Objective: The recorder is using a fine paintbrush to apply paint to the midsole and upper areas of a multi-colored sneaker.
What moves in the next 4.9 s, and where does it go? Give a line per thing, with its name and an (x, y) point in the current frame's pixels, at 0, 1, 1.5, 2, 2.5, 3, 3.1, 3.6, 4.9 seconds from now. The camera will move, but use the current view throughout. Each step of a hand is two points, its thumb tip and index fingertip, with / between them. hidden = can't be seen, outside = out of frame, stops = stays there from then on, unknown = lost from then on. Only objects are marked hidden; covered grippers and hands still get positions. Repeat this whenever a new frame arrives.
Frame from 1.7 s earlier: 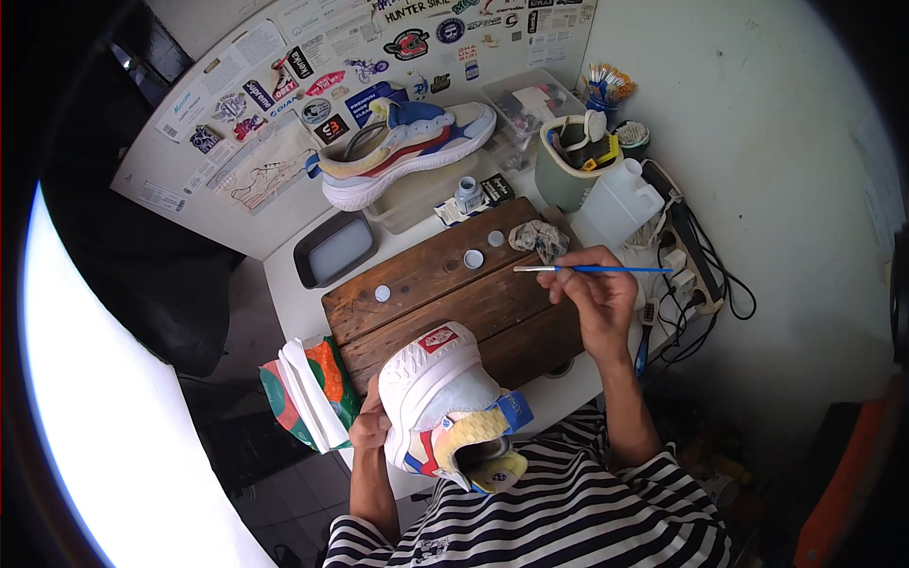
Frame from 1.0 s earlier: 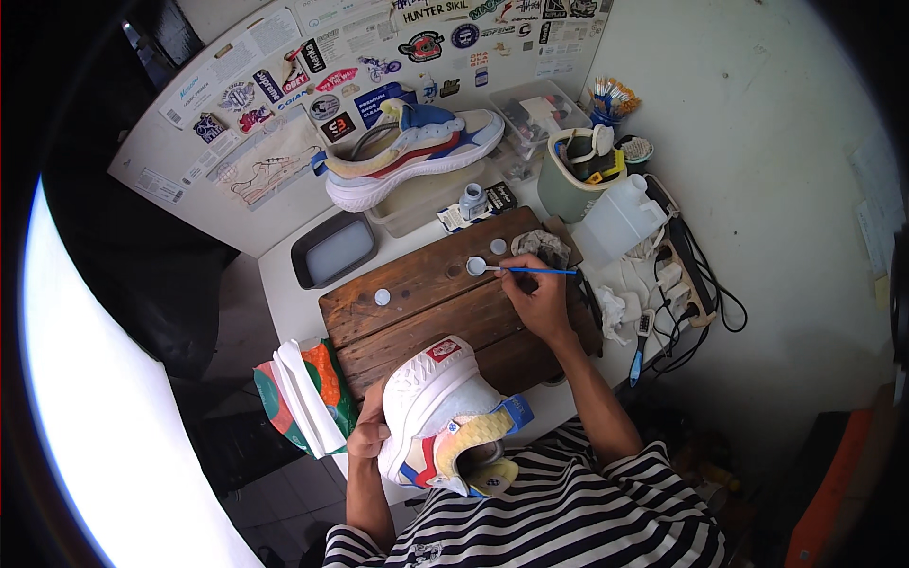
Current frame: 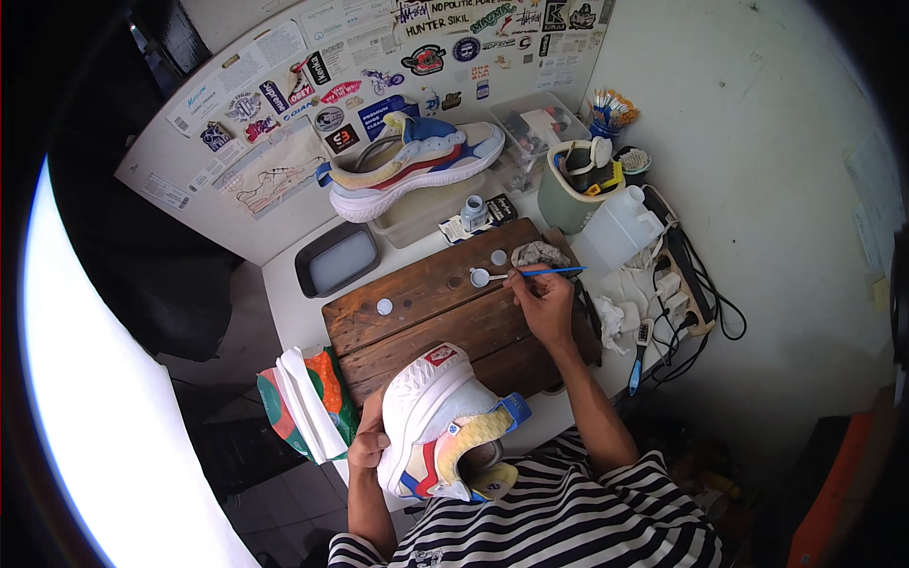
multi-colored sneaker: (446, 423) (483, 363) (489, 356) (512, 390) (511, 398) (480, 391) (484, 387) (458, 382) (495, 292)
fine blue-handled paintbrush: (538, 273) (694, 290) (715, 385) (755, 391) (740, 402) (709, 349) (694, 343) (660, 324) (712, 323)
left hand: (383, 448)/(410, 381) (439, 407)/(413, 285) (450, 422)/(389, 303) (521, 453)/(425, 366) (503, 442)/(426, 437) (490, 460)/(477, 463) (487, 458)/(471, 444) (454, 472)/(434, 422) (462, 390)/(449, 302)
right hand: (513, 275)/(512, 271) (672, 291)/(674, 276) (685, 391)/(701, 370) (739, 404)/(753, 380) (716, 413)/(736, 393) (704, 367)/(707, 344) (687, 355)/(682, 331) (629, 342)/(632, 302) (602, 348)/(694, 259)

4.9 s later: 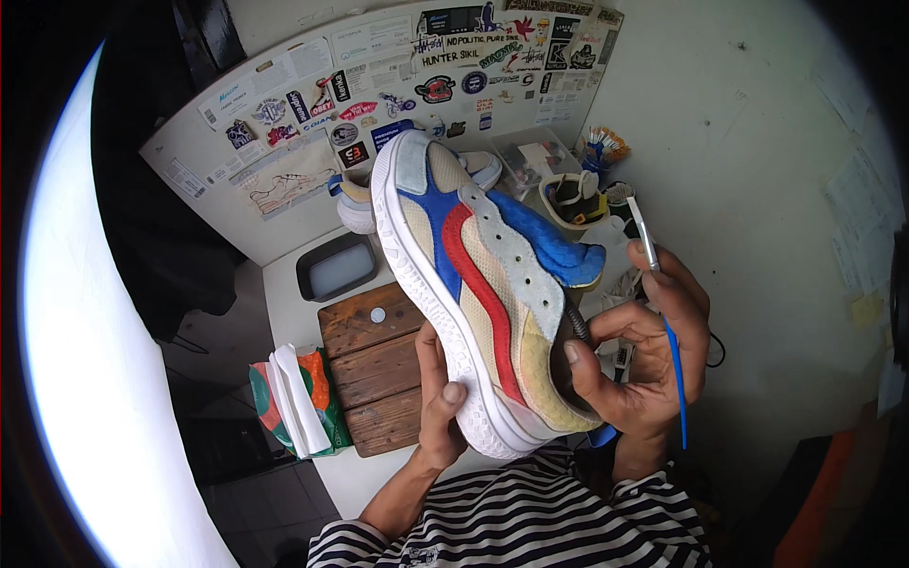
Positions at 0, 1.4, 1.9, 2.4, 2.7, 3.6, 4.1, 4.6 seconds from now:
multi-colored sneaker: (480, 295) (569, 291) (581, 294) (587, 301) (587, 307) stops
fine blue-handled paintbrush: (668, 322) (696, 375) (703, 376) (693, 418) (689, 381) stops
left hand: (445, 381)/(439, 310) (514, 358)/(509, 270) (524, 350)/(528, 271) (532, 356)/(540, 276) (537, 361)/(548, 286) (541, 364)/(550, 287) stops
right hand: (572, 348)/(647, 265) (640, 387)/(652, 378) (654, 380)/(664, 374) (634, 411)/(644, 401) (631, 395)/(642, 388) (617, 396)/(619, 395) stops

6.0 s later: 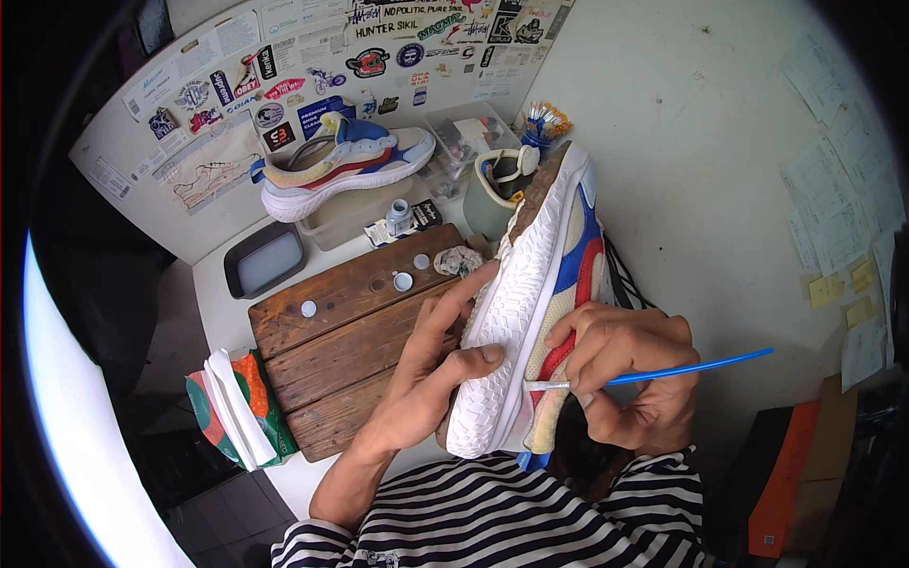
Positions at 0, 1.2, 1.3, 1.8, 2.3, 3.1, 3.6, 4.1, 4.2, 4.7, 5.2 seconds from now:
multi-colored sneaker: (538, 298) (504, 270) (470, 261) (466, 257) (470, 261) (470, 257) (471, 257) (466, 258) (464, 258) (457, 252) (455, 253)
fine blue-handled paintbrush: (649, 375) (636, 449) (613, 450) (601, 439) stops
left hand: (492, 361)/(493, 274) (475, 370)/(432, 268) (463, 369)/(395, 270) (466, 378)/(377, 274) (470, 383)/(379, 273) (470, 382)/(382, 273) (471, 379)/(376, 274) (467, 379)/(375, 276) (465, 377)/(373, 275) (461, 377)/(367, 275) (458, 375)/(365, 271)
right hand: (582, 389)/(585, 388) (606, 440)/(639, 436) (578, 434)/(608, 434) (568, 419)/(579, 421) (572, 422)/(583, 424) (562, 428)/(577, 422) (564, 419)/(578, 419) stops

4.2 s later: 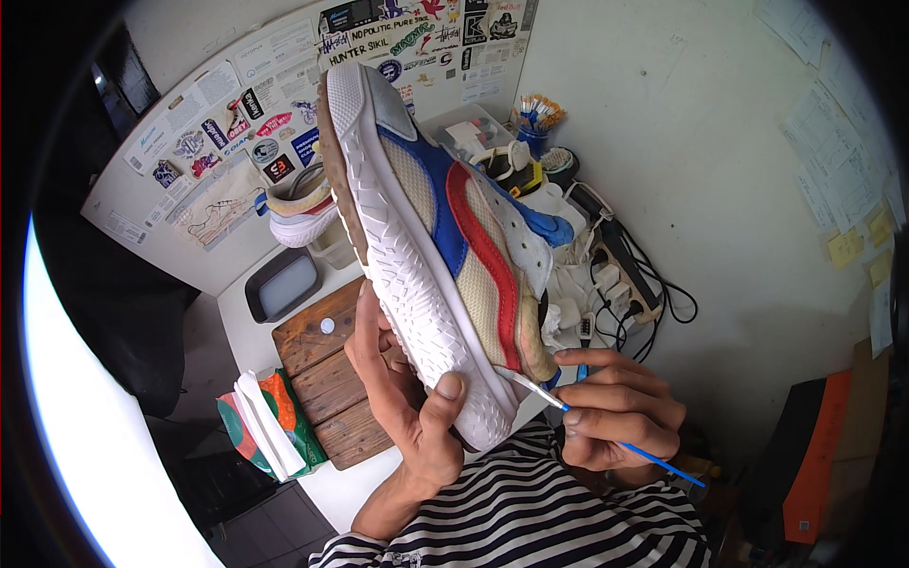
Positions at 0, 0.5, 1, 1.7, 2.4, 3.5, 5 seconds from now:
multi-colored sneaker: (443, 261) (437, 257) (436, 257) (437, 254) (444, 254) (436, 253) (344, 302)
fine blue-handled paintbrush: (601, 430) (602, 427) (602, 431) (597, 425) (597, 427) (598, 430) (640, 393)
left hand: (452, 376)/(364, 288) (448, 377)/(360, 288) (447, 375)/(358, 285) (445, 367)/(362, 280) (453, 371)/(365, 281) (436, 375)/(359, 281) (374, 401)/(294, 342)
right hand: (567, 413)/(572, 411) (568, 420)/(574, 412) (562, 416)/(569, 409) (551, 409)/(561, 405) (539, 424)/(554, 402) (550, 412)/(559, 408) (610, 399)/(626, 384)

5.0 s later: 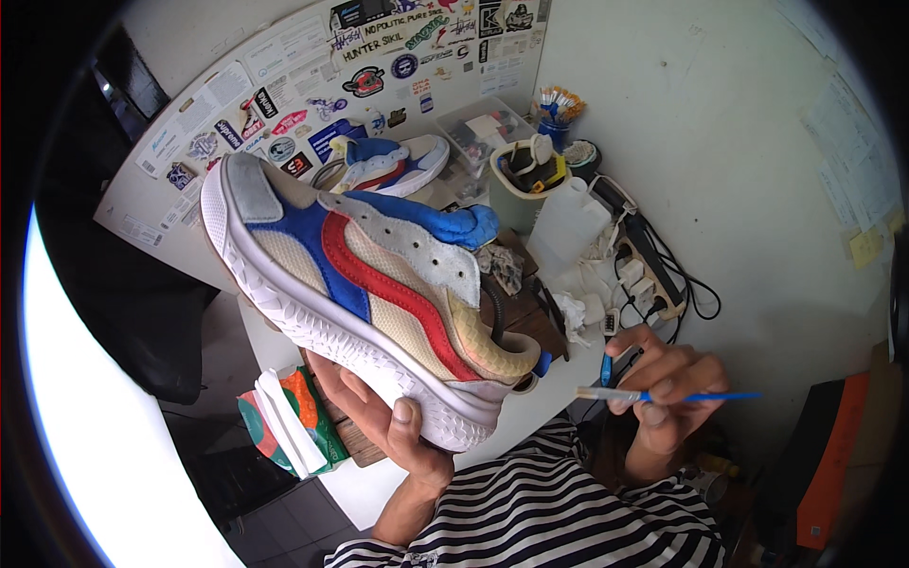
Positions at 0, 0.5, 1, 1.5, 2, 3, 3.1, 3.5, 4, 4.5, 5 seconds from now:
multi-colored sneaker: (369, 301) (332, 406) (361, 403) (377, 401) (376, 388) (369, 376) stops
fine blue-handled paintbrush: (668, 398) (541, 296) (484, 275) (480, 274) (521, 274) (507, 359) (507, 359) (509, 357) (509, 359) stops
left hand: (400, 403)/(318, 341) (370, 455)/(334, 413) (416, 421)/(371, 411) (431, 414)/(394, 403) (430, 405)/(395, 395) (423, 395)/(390, 388) stops
right hand: (638, 403)/(654, 387) (517, 302)/(517, 296) (460, 287)/(460, 277) (457, 286)/(459, 277) (494, 286)/(493, 278) (473, 368)/(474, 359) stops

